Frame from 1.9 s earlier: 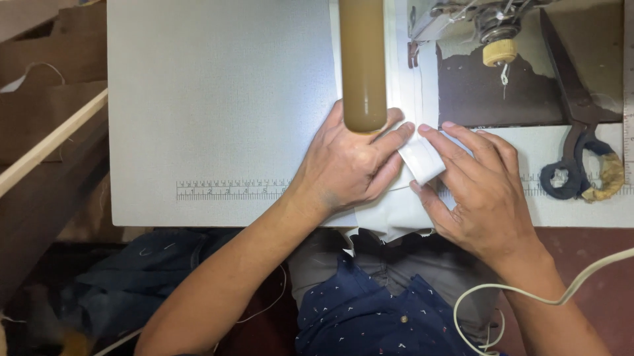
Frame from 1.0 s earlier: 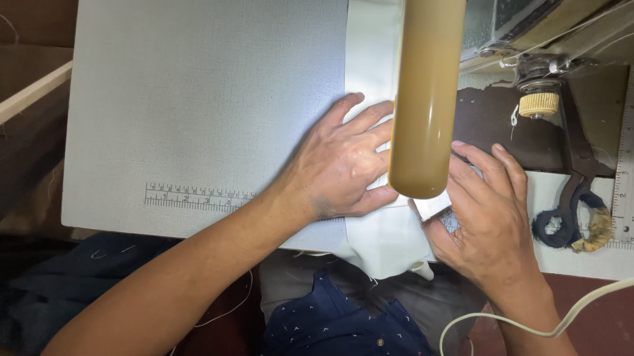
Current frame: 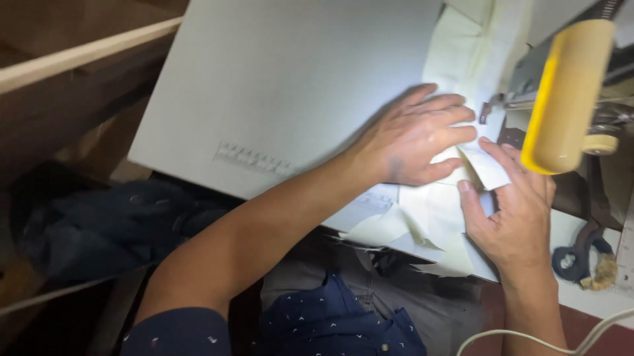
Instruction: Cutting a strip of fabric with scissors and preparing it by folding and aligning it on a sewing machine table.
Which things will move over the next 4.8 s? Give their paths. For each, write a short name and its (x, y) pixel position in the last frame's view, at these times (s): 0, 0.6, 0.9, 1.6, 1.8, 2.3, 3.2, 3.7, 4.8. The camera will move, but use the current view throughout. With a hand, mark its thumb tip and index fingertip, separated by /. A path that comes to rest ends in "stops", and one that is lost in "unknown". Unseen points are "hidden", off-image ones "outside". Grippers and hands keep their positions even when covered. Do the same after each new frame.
cream fabric strip: (466, 87) (451, 75) (454, 80) (464, 62) (463, 61) (465, 62) (465, 63) (463, 66) (469, 85)
left hand: (462, 163)/(471, 138) (467, 163)/(474, 159) (469, 159)/(478, 153) (467, 159)/(477, 148) (466, 155)/(473, 149) (464, 156)/(477, 147) (464, 158)/(476, 147) (466, 159)/(478, 147) (464, 159)/(469, 158)
right hand: (467, 183)/(481, 146) (464, 185)/(470, 152) (465, 184)/(473, 170) (463, 184)/(470, 167) (464, 183)/(470, 166) (465, 183)/(471, 172) (464, 184)/(472, 175) (464, 184)/(472, 172) (469, 184)/(480, 168)

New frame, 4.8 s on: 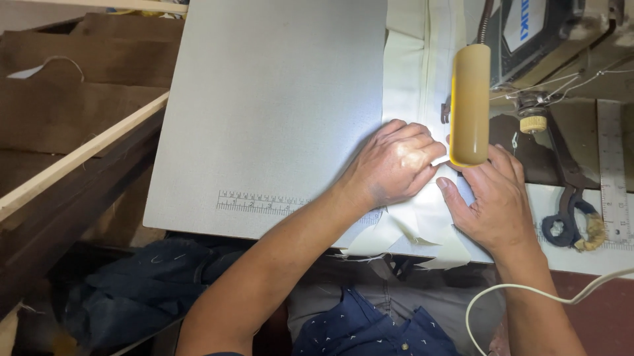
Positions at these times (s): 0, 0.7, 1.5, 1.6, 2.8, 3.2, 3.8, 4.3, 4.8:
cream fabric strip: (418, 97) (417, 102) (448, 115) (448, 115) (449, 122) (411, 115) (413, 108) (416, 89) (413, 89)
left hand: (431, 161)/(436, 159) (434, 154)/(431, 158) (438, 165)/(453, 160) (436, 168)/(454, 157) (441, 173)/(446, 166) (438, 177)/(435, 171) (434, 172)/(428, 170) (436, 158)/(444, 140) (424, 154)/(440, 136)
right hand: (444, 181)/(450, 164) (447, 180)/(452, 165) (455, 199)/(457, 178) (455, 199)/(459, 178) (452, 197)/(458, 190) (450, 198)/(459, 193) (454, 193)/(455, 174) (453, 178)/(453, 159) (454, 176)/(451, 156)

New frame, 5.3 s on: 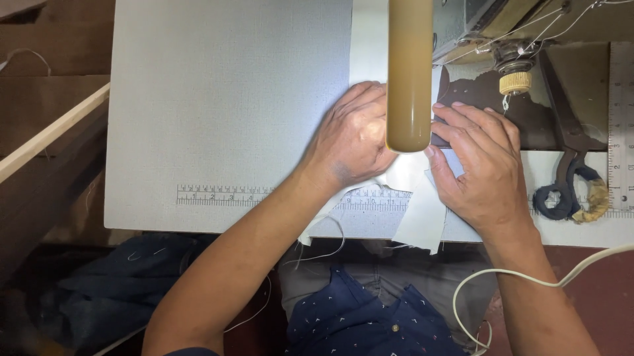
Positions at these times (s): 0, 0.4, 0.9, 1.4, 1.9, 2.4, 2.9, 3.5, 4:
cream fabric strip: (376, 59) (373, 60) (376, 61) (377, 62) (381, 60) (381, 48) (379, 38) stops
left hand: (402, 122)/(399, 129) (401, 123)/(398, 137) (407, 137)/(408, 125) (401, 125)/(399, 127) (407, 121)/(407, 119) (404, 118)/(409, 111) (403, 103)/(406, 102) (404, 99)/(410, 98) (398, 91)/(396, 108)
right hand: (434, 144)/(430, 129) (433, 145)/(431, 127) (432, 146)/(434, 122) (425, 148)/(429, 132) (428, 156)/(427, 139) (428, 154)/(432, 136) (434, 138)/(430, 121) stops

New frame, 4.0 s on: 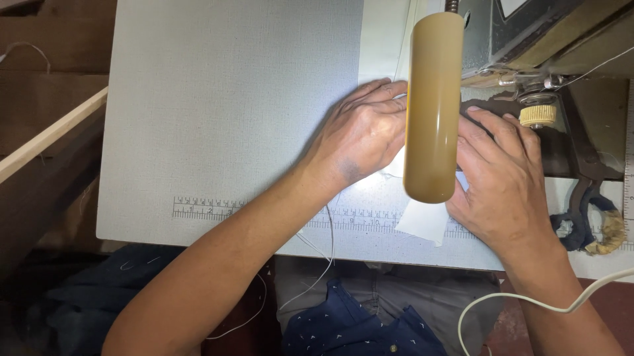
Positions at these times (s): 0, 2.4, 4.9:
cream fabric strip: (388, 54) (337, 46) (399, 23)
left hand: (411, 110)/(408, 128) (398, 94)/(379, 63) (419, 105)/(422, 93)
right hand: (447, 161)/(443, 138) (599, 171)/(584, 145) unknown

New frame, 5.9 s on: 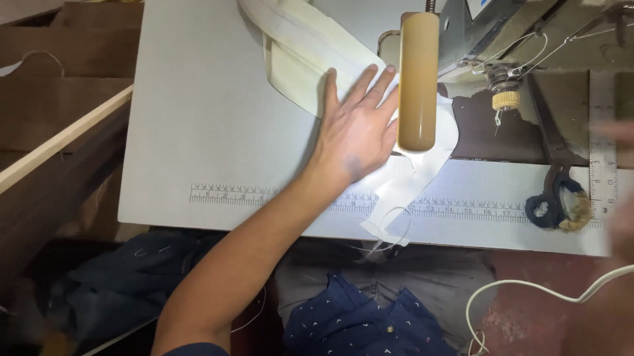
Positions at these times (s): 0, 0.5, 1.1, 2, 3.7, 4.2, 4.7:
cream fabric strip: (325, 57) (332, 62) (335, 63) (330, 59) (324, 48) (324, 20) (322, 43)
left hand: (395, 123)/(404, 83) (399, 136)/(412, 107) (397, 129)/(409, 108) (395, 128)/(408, 109) (398, 122)/(408, 101) (404, 137)/(417, 92) (423, 143)/(403, 130)

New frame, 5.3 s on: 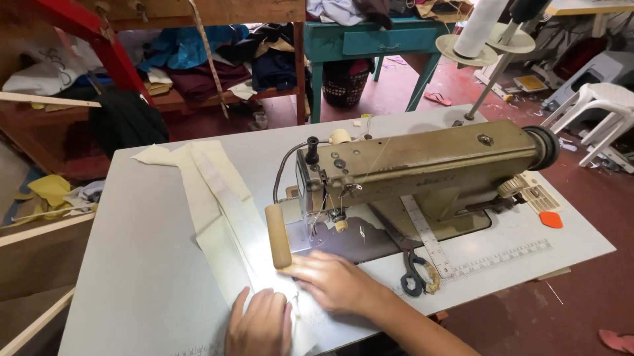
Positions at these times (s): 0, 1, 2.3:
cream fabric strip: (233, 232) (205, 287) (261, 311)
left hand: (283, 302)/(280, 316) outside (203, 221)/(221, 178)
right hand: (302, 284)/(285, 271) (302, 255)/(308, 261) outside

